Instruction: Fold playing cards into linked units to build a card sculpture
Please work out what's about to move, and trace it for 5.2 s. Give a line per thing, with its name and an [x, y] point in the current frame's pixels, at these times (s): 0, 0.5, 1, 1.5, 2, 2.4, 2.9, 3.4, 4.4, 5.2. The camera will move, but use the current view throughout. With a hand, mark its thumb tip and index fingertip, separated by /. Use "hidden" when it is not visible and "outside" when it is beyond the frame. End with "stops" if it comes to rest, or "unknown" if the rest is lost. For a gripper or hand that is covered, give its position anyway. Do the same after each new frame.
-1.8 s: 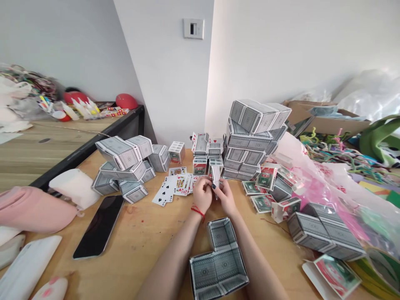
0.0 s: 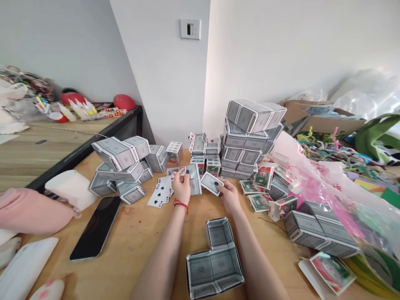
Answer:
folded grey-backed playing card: [194, 179] [192, 178] [193, 179] [194, 180] [195, 181] [198, 183] [202, 184] [204, 185] [213, 182] [211, 174]
grey-backed picture playing card: [211, 183] [206, 190] [211, 186] [209, 189] [209, 192] [211, 193] [212, 193] [213, 193] [203, 181] [198, 177]
left hand: [188, 174]/[185, 169] [188, 174]/[185, 169] [188, 175]/[185, 170] [188, 175]/[186, 170] [190, 176]/[188, 170] [193, 177]/[192, 171] [197, 178]/[196, 173] [199, 179]/[197, 173] [197, 175]/[199, 175] [201, 177]/[195, 171]
right hand: [216, 185]/[216, 179] [212, 188]/[209, 184] [218, 185]/[215, 181] [215, 187]/[211, 183] [215, 190]/[211, 187] [215, 190]/[211, 187] [214, 189]/[211, 188] [214, 188]/[211, 188] [213, 185]/[215, 183] [226, 180]/[220, 181]

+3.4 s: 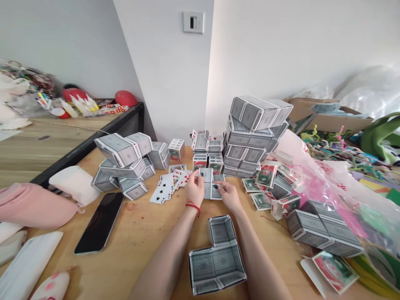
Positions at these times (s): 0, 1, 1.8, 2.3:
folded grey-backed playing card: [206, 182] [216, 180] [214, 171] [208, 170]
grey-backed picture playing card: [215, 191] [205, 179] [200, 174] [195, 172]
left hand: [201, 176]/[200, 171] [200, 172]/[201, 172] [203, 175]/[197, 168] [198, 173]/[190, 168]
right hand: [216, 185]/[213, 185] [216, 182]/[217, 180] [228, 178]/[222, 179] [218, 187]/[224, 178]

